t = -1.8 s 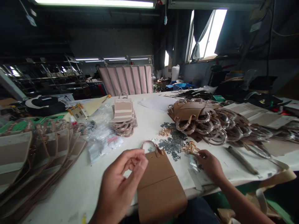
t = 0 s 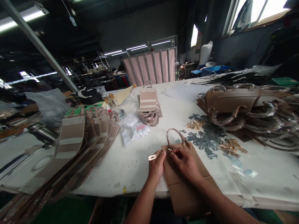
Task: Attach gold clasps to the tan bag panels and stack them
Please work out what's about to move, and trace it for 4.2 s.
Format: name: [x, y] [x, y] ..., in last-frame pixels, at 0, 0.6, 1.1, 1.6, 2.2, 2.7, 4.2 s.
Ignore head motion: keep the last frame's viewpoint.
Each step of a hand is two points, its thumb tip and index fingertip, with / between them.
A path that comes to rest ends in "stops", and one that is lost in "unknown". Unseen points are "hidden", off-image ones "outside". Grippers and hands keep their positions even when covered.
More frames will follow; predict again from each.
tan bag panel with handle: [184, 184] [176, 185] [179, 185] [180, 182] [181, 183] [184, 179] [195, 174]
gold clasp with slotted plate: [153, 157] [146, 164] [152, 157] [152, 157] [153, 158] [159, 154] hidden
left hand: [165, 151]/[167, 156] [163, 157]/[164, 166] [163, 150]/[166, 155] [162, 150]/[167, 152] [162, 150]/[167, 152] [164, 148]/[164, 148] [185, 145]/[190, 141]
right hand: [172, 153]/[172, 155] [167, 160]/[169, 159] [169, 153]/[168, 153] [168, 153]/[166, 154] [168, 152]/[166, 153] [166, 150]/[170, 150] [219, 140]/[215, 137]

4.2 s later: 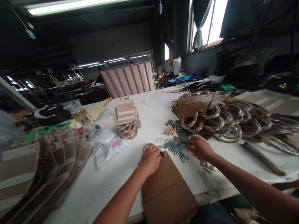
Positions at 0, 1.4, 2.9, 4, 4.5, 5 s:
tan bag panel with handle: [166, 188] [158, 190] [163, 198] outside outside outside
gold clasp with slotted plate: hidden [169, 159] [176, 154] [198, 165] [197, 163] [197, 160]
left hand: [159, 157]/[164, 151] [171, 151]/[169, 154] [163, 170]/[161, 164] [176, 176]/[175, 174] [176, 176]/[177, 177] [174, 175]/[175, 176]
right hand: [188, 145]/[186, 142] [160, 169]/[159, 170] [170, 164]/[168, 162] [185, 176]/[180, 172] [185, 176]/[180, 172] [180, 180]/[182, 177]

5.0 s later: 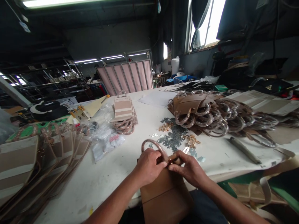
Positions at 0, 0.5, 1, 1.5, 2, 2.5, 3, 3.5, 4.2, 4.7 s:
tan bag panel with handle: [164, 194] [160, 182] [156, 171] [157, 170] [155, 188] stops
gold clasp with slotted plate: [185, 151] [165, 153] [154, 150] stops
small gold twist lock: hidden hidden hidden [164, 127] [153, 151] [148, 166] [147, 167] [147, 163] stops
left hand: [165, 163]/[166, 164] [142, 166]/[129, 156] [145, 153]/[145, 152] [144, 154]/[143, 154] [144, 161]/[142, 155] [148, 165]/[148, 163] [145, 163]/[146, 164] [147, 165]/[148, 161] [149, 167]/[150, 163] [149, 166]/[151, 164]
right hand: [169, 166]/[171, 164] [162, 157]/[163, 155] [168, 138]/[168, 133] [166, 130]/[165, 129] [154, 149]/[153, 148] [149, 159]/[150, 166] [148, 166]/[149, 170] [150, 164]/[149, 165] [149, 165]/[149, 166] [150, 166]/[151, 171]

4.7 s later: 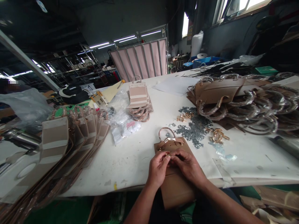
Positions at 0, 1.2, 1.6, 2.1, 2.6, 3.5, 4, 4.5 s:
tan bag panel with handle: [176, 179] [176, 179] [176, 179] [176, 179] [176, 174] [181, 167] [180, 164] [179, 164]
small gold twist lock: [168, 154] [168, 155] [168, 154] [168, 154] [175, 148] [179, 137] [179, 135] [176, 137]
left hand: [169, 156]/[170, 154] [169, 156]/[169, 153] [169, 156]/[168, 152] [169, 156]/[166, 150] [163, 149]/[151, 141] [171, 141]/[168, 138] [166, 138]/[169, 134] [163, 139]/[167, 135]
right hand: [171, 156]/[172, 161] [171, 156]/[168, 158] [170, 151]/[171, 158] [170, 154]/[167, 154] [178, 145]/[177, 148] [181, 139]/[178, 139] [182, 136]/[177, 135] [179, 137]/[175, 137]

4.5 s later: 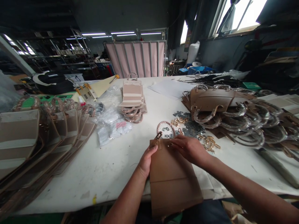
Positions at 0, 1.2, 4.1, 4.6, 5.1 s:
tan bag panel with handle: [173, 176] [172, 176] hidden [167, 186] [168, 196]
small gold twist lock: [171, 144] [169, 147] hidden [167, 151] [169, 151]

